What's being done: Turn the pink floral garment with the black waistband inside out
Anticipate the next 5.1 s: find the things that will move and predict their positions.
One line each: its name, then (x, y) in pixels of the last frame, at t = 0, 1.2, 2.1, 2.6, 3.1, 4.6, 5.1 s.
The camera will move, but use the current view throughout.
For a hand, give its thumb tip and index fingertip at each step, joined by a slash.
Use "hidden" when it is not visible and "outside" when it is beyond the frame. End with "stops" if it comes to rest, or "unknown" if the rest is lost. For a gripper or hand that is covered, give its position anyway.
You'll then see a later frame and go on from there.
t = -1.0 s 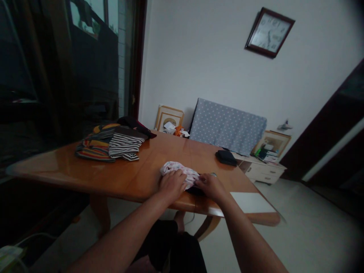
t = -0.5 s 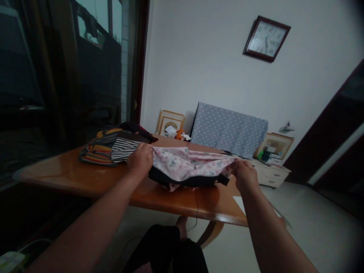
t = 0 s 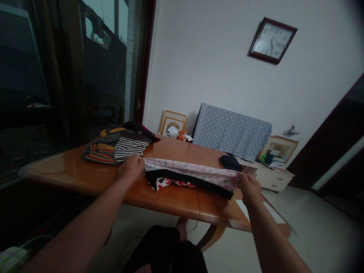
pink floral garment with black waistband: (190, 174) (183, 190) (188, 162) (182, 192) (185, 197) (182, 199) (181, 201)
left hand: (141, 159)/(142, 162) (172, 186)/(176, 175) (153, 127)/(153, 128) (140, 180)/(139, 183) (164, 196)/(158, 194) (153, 183)/(157, 182) (170, 197)/(166, 207)

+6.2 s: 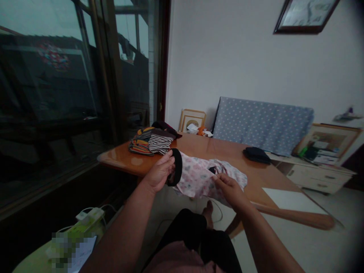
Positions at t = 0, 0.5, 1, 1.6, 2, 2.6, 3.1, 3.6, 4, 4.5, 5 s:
pink floral garment with black waistband: (202, 177) (206, 179) (206, 178) (203, 177) (205, 179) (211, 181) (206, 178) (211, 180) (210, 179) (201, 182) (202, 182)
left hand: (177, 161)/(176, 152) (182, 166)/(181, 158) (180, 181)/(176, 177) (169, 159)/(167, 158) (178, 159)/(176, 158) (188, 162)/(185, 163) (190, 173)/(188, 168) (199, 182)/(198, 186) (181, 169)/(179, 168) (166, 162)/(163, 161) (189, 181)/(186, 177)
right hand: (214, 178)/(215, 186) (223, 174)/(225, 183) (223, 176)/(225, 184) (219, 179)/(221, 186) (211, 178)/(210, 177) (206, 179)/(207, 183) (225, 175)/(222, 181) (195, 200)/(194, 202) (200, 194)/(195, 191) (223, 178)/(220, 176) (220, 177)/(223, 168)

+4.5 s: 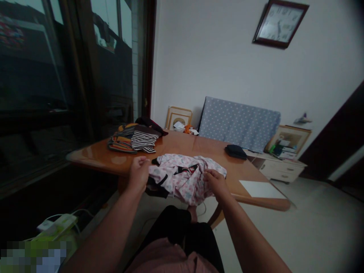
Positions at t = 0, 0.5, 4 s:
left hand: (150, 160)/(146, 159) (173, 179)/(171, 174) (175, 170)/(173, 161)
right hand: (205, 173)/(203, 172) (203, 173)/(206, 165) (223, 179)/(226, 173)

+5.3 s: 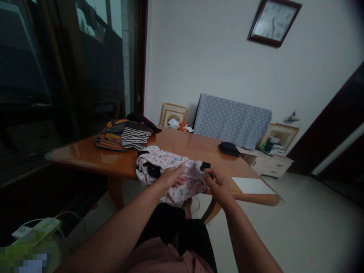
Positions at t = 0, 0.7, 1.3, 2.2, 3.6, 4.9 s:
left hand: (184, 166)/(185, 175) (184, 169)/(186, 181) (166, 147)/(171, 147) (164, 149)/(172, 148) (169, 156)/(167, 152) (176, 164)/(168, 154)
right hand: (206, 179)/(204, 177) (188, 213)/(182, 215) (186, 195)/(187, 199) (192, 180)/(196, 177) (194, 181)/(198, 169) (196, 180)/(194, 179)

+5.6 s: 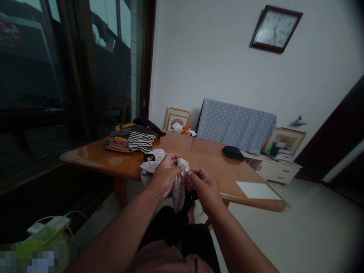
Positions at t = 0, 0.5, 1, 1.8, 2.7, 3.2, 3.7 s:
pink floral garment with black waistband: (173, 176) (172, 175) (172, 176) (173, 178) (172, 179) (175, 184) (169, 173)
left hand: (187, 167)/(181, 157) (186, 169)/(180, 160) (184, 169)/(181, 160) (183, 173)/(184, 163) (184, 169)/(183, 166) (182, 171)/(185, 170) (189, 168)/(185, 164)
right hand: (188, 171)/(189, 174) (187, 175)/(187, 175) (189, 180)/(190, 178) (192, 177)/(193, 178) (189, 179)/(191, 183) (197, 177)/(199, 179) (191, 186)/(188, 184)

